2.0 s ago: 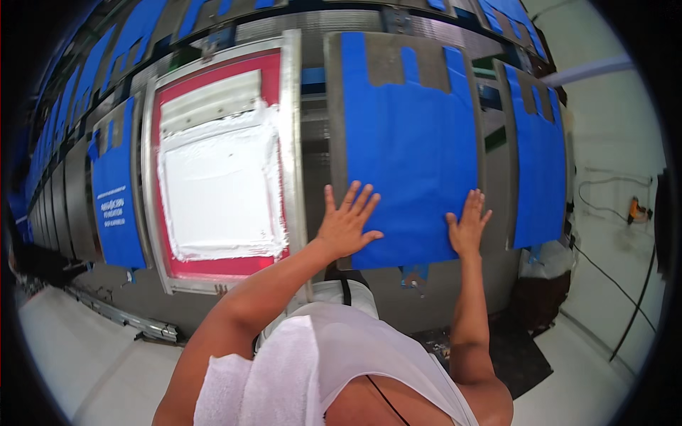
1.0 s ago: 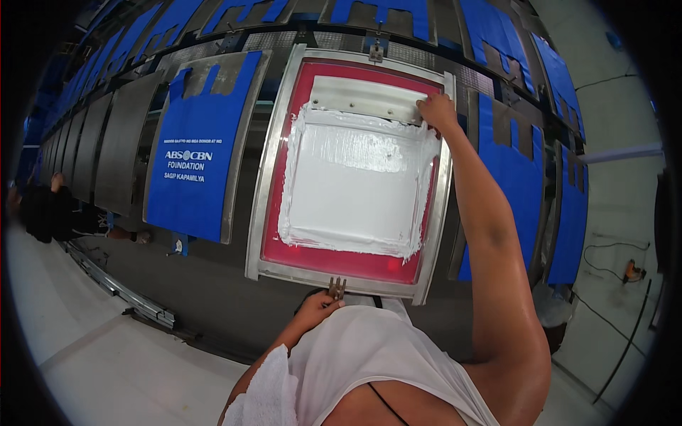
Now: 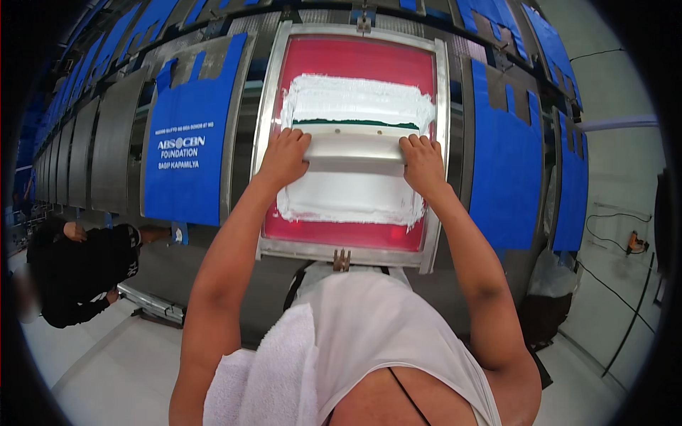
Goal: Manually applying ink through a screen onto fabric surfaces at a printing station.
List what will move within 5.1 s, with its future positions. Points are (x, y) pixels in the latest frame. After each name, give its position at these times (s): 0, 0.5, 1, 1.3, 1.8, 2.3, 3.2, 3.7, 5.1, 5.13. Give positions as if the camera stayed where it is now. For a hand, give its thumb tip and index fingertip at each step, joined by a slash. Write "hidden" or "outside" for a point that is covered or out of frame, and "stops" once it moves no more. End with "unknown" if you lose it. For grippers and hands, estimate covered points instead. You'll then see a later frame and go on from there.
metal-handled squeegee: (354, 147) (348, 228) (351, 129) (352, 163) (352, 119) (349, 235) (350, 191) (343, 73) (332, 220) (335, 215)
left hand: (302, 157)/(306, 141) (294, 236)/(296, 223) (303, 130)/(303, 118) (295, 167)/(291, 156) (303, 121)/(302, 112) (293, 234)/(300, 220) (294, 198)/(299, 184) (292, 68)/(274, 53) (346, 261)/(342, 275) (343, 261)/(340, 275)
right hand: (413, 157)/(406, 144) (413, 243)/(402, 226) (414, 141)/(405, 126) (420, 174)/(409, 159) (410, 132)/(403, 120) (410, 244)/(400, 229) (413, 207)/(401, 189) (416, 87)/(404, 77) (397, 227)/(392, 209) (401, 224)/(399, 205)

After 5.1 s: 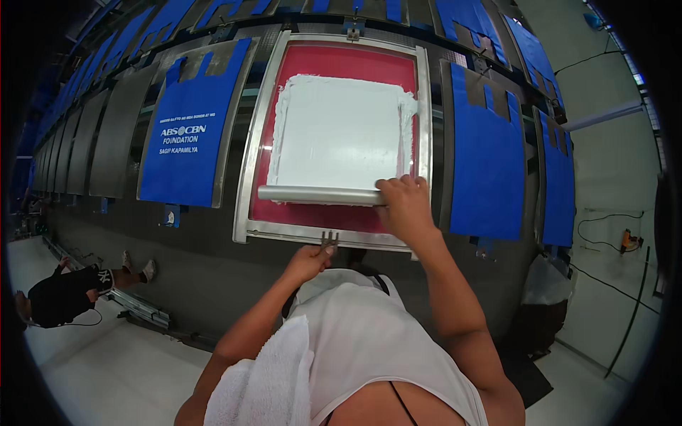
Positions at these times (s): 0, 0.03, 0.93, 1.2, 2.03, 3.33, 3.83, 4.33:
aluminium printing screen with red mesh: (339, 141) (338, 140) (433, 146) (482, 166) (479, 172) (477, 163) stops
metal-handled squeegee: (323, 196) (326, 193) (440, 182) (492, 198) (488, 192) (507, 229) (506, 235) (493, 224)
left hand: (336, 248)/(332, 264) (334, 248)/(329, 264) (327, 181)/(316, 173) (418, 195)/(405, 187) (421, 187)/(409, 181) (339, 298)/(335, 306) (332, 291)/(331, 295) (382, 285)/(370, 285)
right hand: (387, 206)/(382, 187) (391, 204)/(388, 185) (492, 196)/(491, 183) (530, 208)/(529, 199) (527, 204)/(524, 195) (534, 231)/(531, 220) (538, 235)/(533, 225) (530, 235)/(525, 222)

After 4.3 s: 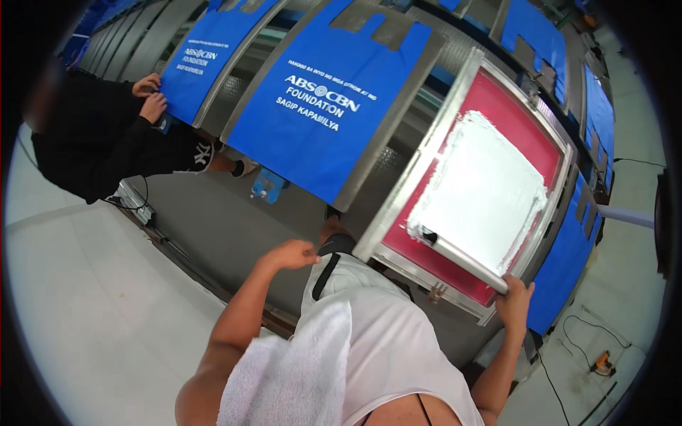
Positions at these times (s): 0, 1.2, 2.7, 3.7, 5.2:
metal-handled squeegee: (467, 262) (487, 192) (457, 275) (493, 190) (460, 275)
left hand: (319, 263)/(311, 258) (450, 177)/(464, 164) (416, 253)/(430, 247) (459, 173)/(465, 163) (436, 298)/(423, 307)
right hand: (501, 297)/(503, 280) (514, 225)/(516, 211) (488, 296)/(488, 281) (520, 228)/(520, 211) (478, 294)/(478, 276)

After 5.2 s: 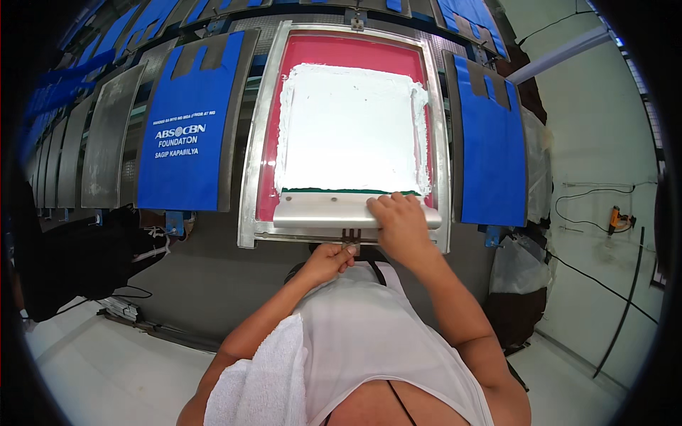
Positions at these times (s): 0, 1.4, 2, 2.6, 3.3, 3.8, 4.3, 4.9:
aluminium printing screen with red mesh: (350, 132) (486, 155) stops
metal-handled squeegee: (354, 210) (489, 188) (489, 174) (487, 182) (491, 138) (497, 217) (493, 179) (499, 218)
left hand: (355, 248)/(351, 264) (414, 185)/(399, 179) (425, 177)/(410, 171) (428, 181)/(412, 173) (461, 145)/(466, 130) (467, 224)/(472, 212) (464, 182)/(470, 170) (468, 221)/(474, 209)
right hand: (389, 219)/(374, 201) (528, 198)/(525, 188) (527, 183)/(525, 176) (524, 192)/(521, 183) (515, 153)/(513, 144) (524, 225)/(519, 214) (519, 193)/(515, 180) (525, 221)/(520, 210)

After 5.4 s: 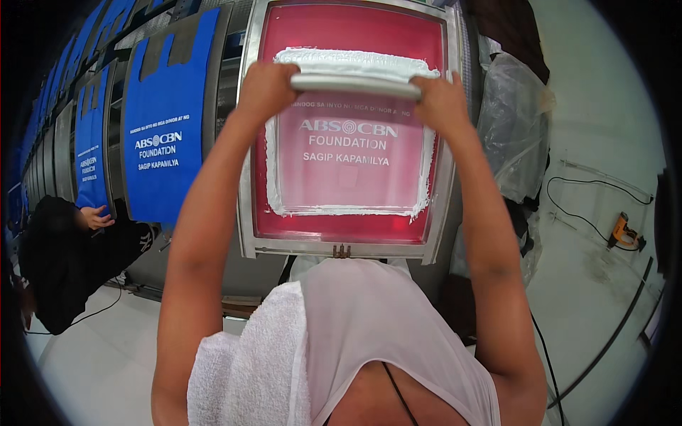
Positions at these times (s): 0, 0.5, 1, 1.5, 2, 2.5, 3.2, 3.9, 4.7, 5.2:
aluminium printing screen with red mesh: (348, 128) (348, 128) (348, 128) (344, 125) (341, 125) (341, 118) (366, 129) (579, 133) (597, 66) (595, 66)
metal-handled squeegee: (355, 84) (351, 222) (357, 61) (337, 39) (323, 135) (337, 202) (382, 179) (582, 186) (598, 125) (601, 122)
left hand: (299, 90)/(298, 78) (288, 225)/(297, 211) (300, 68)/(290, 52) (343, 260)/(343, 266) (348, 262)/(346, 274) (340, 245)/(335, 259) (258, 194)/(252, 181) (557, 157)/(542, 132) (550, 53)/(536, 41) (555, 51)/(541, 39)
right hand: (422, 106)/(415, 90) (416, 228)/(406, 210) (428, 75)/(417, 60) (409, 54)/(395, 38) (396, 148)/(373, 124) (414, 212)/(413, 190) (462, 196)/(463, 175) (607, 218)/(608, 206) (630, 161)/(631, 156) (632, 162)/(635, 147)

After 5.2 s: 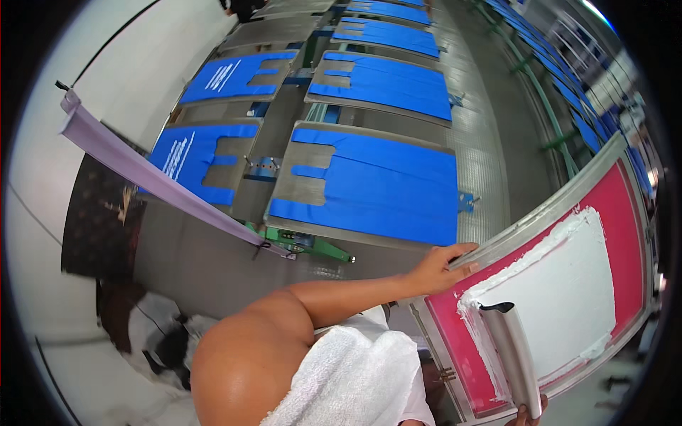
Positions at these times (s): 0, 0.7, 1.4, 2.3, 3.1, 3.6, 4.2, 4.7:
aluminium printing screen with red mesh: (543, 298) (532, 240) (410, 243) (353, 270) stops
metal-handled squeegee: (514, 357) (531, 293) (456, 280) (386, 299) (387, 294) (402, 303) (333, 272) (421, 329)
left hand: (474, 265)/(476, 246) (450, 288)/(440, 266) (379, 349)/(366, 339) (335, 364)/(327, 357) (333, 363)/(325, 357) (351, 363)/(332, 363) (318, 316)/(306, 309) (395, 362)/(387, 357)
right hand: (523, 410)/(542, 396) (567, 331)/(578, 306) (514, 252)/(508, 235) (433, 260)/(423, 245) (432, 257)/(418, 239) (446, 262)/(432, 252) (380, 228)/(364, 227) (463, 287)/(449, 287)

